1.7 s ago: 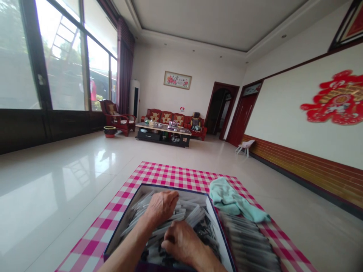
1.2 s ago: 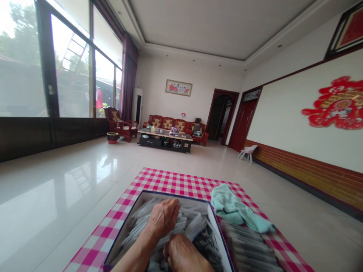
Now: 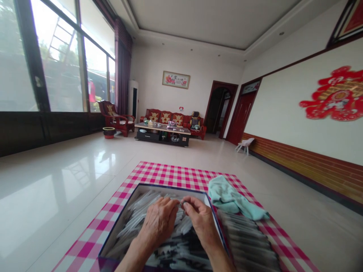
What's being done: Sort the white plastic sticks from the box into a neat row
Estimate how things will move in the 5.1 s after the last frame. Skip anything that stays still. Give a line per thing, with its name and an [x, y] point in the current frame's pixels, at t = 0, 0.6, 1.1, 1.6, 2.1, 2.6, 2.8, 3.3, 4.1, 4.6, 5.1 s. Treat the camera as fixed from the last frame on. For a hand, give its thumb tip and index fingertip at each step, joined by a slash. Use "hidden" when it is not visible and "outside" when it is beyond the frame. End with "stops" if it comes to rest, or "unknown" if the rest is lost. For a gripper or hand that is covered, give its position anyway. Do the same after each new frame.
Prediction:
left hand: [176, 206]/[180, 207] [175, 208]/[178, 211] [175, 209]/[179, 213] [176, 209]/[178, 217] [178, 212]/[179, 220] [177, 212]/[178, 220] [178, 213]/[178, 222] [178, 213]/[178, 222] [179, 212]/[180, 220] stops
right hand: [185, 203]/[182, 200] [181, 204]/[178, 202] [180, 205]/[177, 203] [182, 208]/[178, 205] [184, 205]/[184, 217] [185, 208]/[182, 213] [184, 205]/[184, 218] [185, 207]/[183, 219] [184, 205]/[184, 221] stops

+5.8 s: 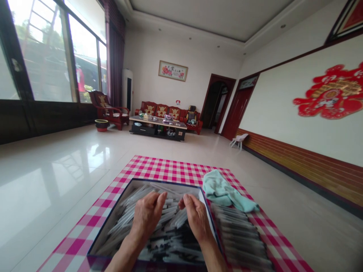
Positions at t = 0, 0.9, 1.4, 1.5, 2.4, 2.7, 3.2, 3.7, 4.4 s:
white translucent plastic pen stick: [169, 200] [158, 185] [151, 189] [153, 190] [160, 193] [165, 197] [168, 199] [168, 201] [171, 201]
left hand: [164, 193]/[163, 205] [157, 189]/[158, 189] [150, 189]/[151, 190] [152, 190]/[153, 192] [159, 194]/[159, 202] [164, 200]/[167, 202] [165, 202]/[164, 211] [165, 203]/[161, 216] [170, 203]/[165, 217]
right hand: [186, 194]/[181, 207] [167, 240]/[158, 237] [159, 233]/[152, 237] [151, 239]/[147, 242] [173, 203]/[169, 196] [181, 192]/[182, 190] [174, 196]/[174, 195] [173, 198]/[172, 196] [178, 196]/[175, 194]

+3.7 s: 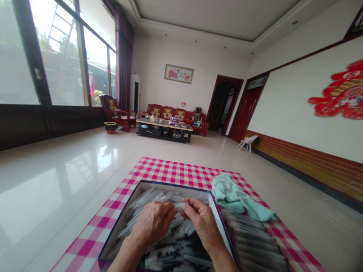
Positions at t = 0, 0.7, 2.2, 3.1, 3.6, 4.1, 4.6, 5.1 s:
white translucent plastic pen stick: [178, 206] [181, 206] [187, 206] [252, 243] hidden hidden hidden hidden
left hand: [175, 208]/[171, 221] [181, 208]/[176, 222] [190, 205]/[184, 225] [169, 202]/[172, 205] [169, 202]/[171, 205] [168, 206]/[168, 216] [174, 211]/[174, 222] [186, 220]/[190, 224]
right hand: [184, 203]/[182, 200] [189, 201]/[185, 199] [193, 197]/[183, 197] [256, 246]/[249, 242] unknown

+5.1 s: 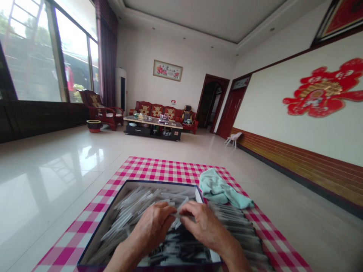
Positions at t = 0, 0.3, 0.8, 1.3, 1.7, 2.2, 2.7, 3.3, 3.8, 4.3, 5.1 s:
white translucent plastic pen stick: [175, 214] [171, 211] [161, 194] [161, 198] [163, 194] [172, 205] [174, 204] [167, 197] [161, 195] [160, 194] [165, 193]
thin pen refill: hidden hidden hidden hidden hidden [193, 196] [184, 197] hidden hidden hidden hidden
left hand: [172, 214]/[177, 217] [171, 212]/[172, 216] [159, 198]/[162, 194] [161, 201]/[162, 204] [162, 199]/[165, 195] [170, 204]/[174, 206] [173, 206]/[176, 209] [166, 199]/[169, 197] [160, 196]/[164, 193] [160, 195]/[164, 193] [165, 197]/[165, 206]
right hand: [184, 216]/[180, 219] [189, 213]/[185, 214] [170, 236]/[161, 239] [166, 256]/[157, 249] [166, 239]/[158, 244] [205, 187]/[208, 180] [199, 188]/[198, 186] [174, 201]/[170, 197] [169, 242]/[163, 246] [161, 243]/[156, 247] [175, 195]/[171, 194]

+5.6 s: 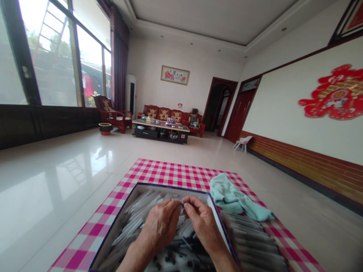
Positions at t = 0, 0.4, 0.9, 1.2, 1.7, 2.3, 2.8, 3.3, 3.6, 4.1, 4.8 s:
white translucent plastic pen stick: [180, 204] [178, 205] [179, 205] [180, 206] [183, 207] [183, 207] [183, 208] [183, 207] [183, 208] [183, 208] [167, 196]
left hand: [178, 207]/[183, 213] [178, 208]/[181, 217] [177, 207]/[179, 217] [178, 207]/[181, 213] [179, 209]/[182, 216] [178, 209]/[181, 217] [178, 211]/[182, 217] [179, 211]/[182, 218] [178, 211]/[181, 217] [179, 209]/[182, 211] [169, 193]/[172, 194]
right hand: [185, 202]/[182, 202] [184, 203]/[181, 202] [184, 207]/[180, 203] [185, 206]/[182, 204] [188, 201]/[186, 213] [188, 203]/[186, 213] [188, 203]/[187, 216] [187, 202]/[186, 217] [186, 206]/[185, 214] [187, 202]/[187, 218] [179, 209]/[174, 224]

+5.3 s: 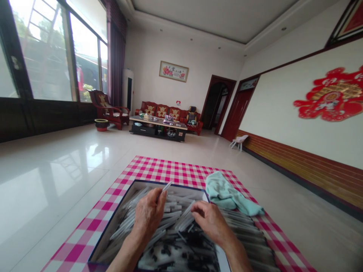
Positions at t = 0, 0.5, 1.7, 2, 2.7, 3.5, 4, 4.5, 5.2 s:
white translucent plastic pen stick: [165, 189] [163, 187] [160, 185] [162, 186] [178, 196] [178, 200] [177, 200] [178, 197] [206, 189]
left hand: [163, 192]/[165, 195] [161, 191]/[164, 186] [160, 189]/[161, 184] [160, 190]/[163, 186] [174, 202]/[180, 194] [173, 203]/[174, 214] [173, 203]/[173, 211] [172, 202]/[176, 204] [177, 207]/[175, 183]
right hand: [197, 212]/[190, 215] [183, 256]/[175, 252] [152, 260]/[139, 254] [162, 244]/[153, 244] [189, 191]/[189, 189] [183, 195]/[184, 191] [182, 195]/[183, 193] [181, 196]/[181, 190] [210, 186]/[206, 184]

